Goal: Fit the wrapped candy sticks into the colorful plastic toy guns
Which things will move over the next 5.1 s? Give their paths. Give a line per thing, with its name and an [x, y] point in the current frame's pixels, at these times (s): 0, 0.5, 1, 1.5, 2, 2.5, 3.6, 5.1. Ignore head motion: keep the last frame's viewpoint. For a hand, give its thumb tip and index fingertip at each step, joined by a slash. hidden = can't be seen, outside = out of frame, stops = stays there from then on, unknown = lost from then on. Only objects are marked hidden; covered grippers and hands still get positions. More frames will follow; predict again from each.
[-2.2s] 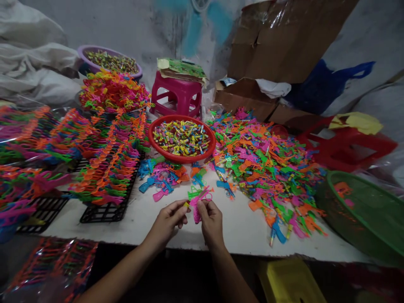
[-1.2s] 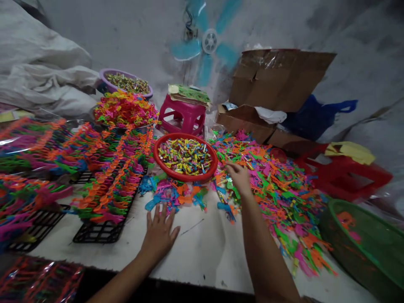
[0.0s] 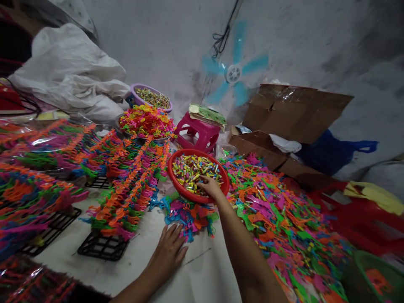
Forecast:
bunch of wrapped candy sticks: [201, 181] [218, 180] [191, 278] [168, 234] [171, 239] [166, 279] [171, 260] [178, 267]
green toy gun with blue trigger: hidden hidden hidden hidden hidden hidden [222, 256] [200, 254]
left hand: [183, 246]/[187, 239] [181, 242]/[186, 238] [199, 270]/[204, 270] [182, 238]/[181, 236] [180, 251]/[185, 237] [177, 299]/[185, 276] [182, 266]/[177, 262] [192, 276]/[189, 271]
right hand: [198, 184]/[198, 177] [217, 182]/[216, 178] [193, 264]/[185, 256] [198, 263]/[194, 263] outside outside [230, 263]/[231, 267] [203, 257]/[204, 273]

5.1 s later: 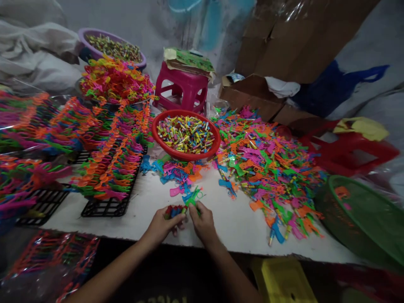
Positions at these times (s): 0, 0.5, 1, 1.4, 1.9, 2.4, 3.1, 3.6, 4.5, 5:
bunch of wrapped candy sticks: [175, 211] [171, 207] [172, 205] [173, 207] [176, 212] [170, 210] [168, 203] [171, 204] [177, 208] [182, 211]
orange toy gun: hidden hidden [196, 192] [191, 196] [196, 203] [215, 174] hidden hidden hidden hidden
green toy gun with pink trigger: hidden hidden [194, 182] [194, 182] [194, 182] [194, 182] [196, 195] [199, 204] [197, 204] [199, 202]
left hand: [187, 214]/[186, 212] [180, 208]/[177, 207] [182, 205]/[180, 203] [182, 208]/[181, 202] [184, 212]/[185, 207] [183, 209]/[181, 202] [179, 206]/[174, 203] [179, 208]/[176, 205] [188, 211]/[186, 206] [191, 214]/[191, 208]
right hand: [195, 200]/[198, 211] [203, 173]/[204, 169] [194, 197]/[198, 203] [190, 203]/[191, 211] [192, 208]/[189, 215] [223, 176]/[219, 185] [203, 195]/[203, 197] [204, 203]/[197, 196] [197, 202]/[197, 207] [201, 194]/[204, 199]

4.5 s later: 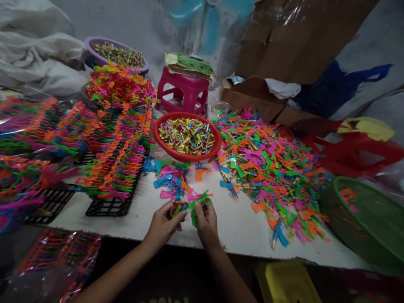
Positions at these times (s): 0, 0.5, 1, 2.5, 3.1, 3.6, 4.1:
orange toy gun with blue trigger: [201, 173] [201, 173] [201, 173] [198, 203] [196, 209] [199, 201] [259, 155]
left hand: [188, 211]/[187, 206] [191, 215]/[192, 209] [183, 208]/[179, 204] [185, 205]/[182, 200] [188, 208]/[189, 208] [189, 211]/[190, 204] [179, 205]/[177, 196]
right hand: [197, 202]/[198, 208] [201, 195]/[205, 200] unknown

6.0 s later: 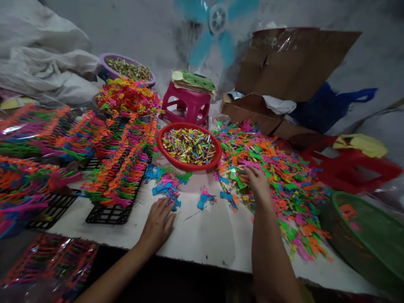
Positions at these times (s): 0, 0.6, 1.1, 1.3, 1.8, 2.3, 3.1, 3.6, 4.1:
handful of wrapped candy sticks: hidden hidden hidden [189, 152] [194, 173] [185, 203] [179, 205] [178, 199] [171, 206]
left hand: [174, 214]/[176, 203] [185, 217]/[188, 201] [183, 211]/[187, 206] [182, 209]/[187, 206] [179, 196]/[182, 189] [181, 209]/[180, 201] [182, 215]/[181, 203] [177, 200]/[176, 197] [173, 196]/[176, 200]

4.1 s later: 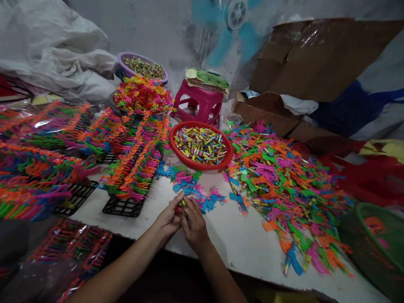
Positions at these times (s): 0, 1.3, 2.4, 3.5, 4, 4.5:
handful of wrapped candy sticks: [182, 205] [182, 217] [185, 207] hidden hidden hidden
blue toy gun: [213, 201] [213, 201] [206, 217] hidden hidden hidden
blue toy gun: hidden hidden hidden hidden [195, 191] [210, 192]
left hand: [184, 194]/[187, 198] [190, 208]/[192, 208] [200, 213]/[197, 208] unknown
right hand: [184, 217]/[177, 208] [197, 209]/[193, 200] [209, 207]/[209, 203] unknown

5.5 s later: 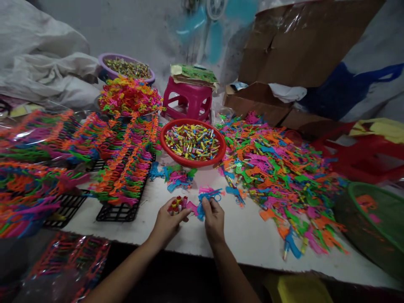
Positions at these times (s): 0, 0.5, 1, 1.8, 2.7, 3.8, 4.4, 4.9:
handful of wrapped candy sticks: [177, 205] [181, 211] [171, 203] [178, 206] [176, 203] [175, 203] [168, 203] [175, 204]
pink toy gun with blue trigger: [192, 207] [192, 207] [192, 207] [194, 219] [205, 198] [259, 160] hidden hidden
blue toy gun with pink trigger: hidden hidden [177, 185] [177, 185] [177, 185] [177, 185] [179, 195] [191, 208]
left hand: [193, 209]/[188, 203] [192, 216]/[191, 210] [187, 207]/[182, 200] [188, 212]/[183, 209] [185, 206]/[181, 200] [187, 205]/[182, 201] [174, 205]/[174, 200] [188, 211]/[180, 210]

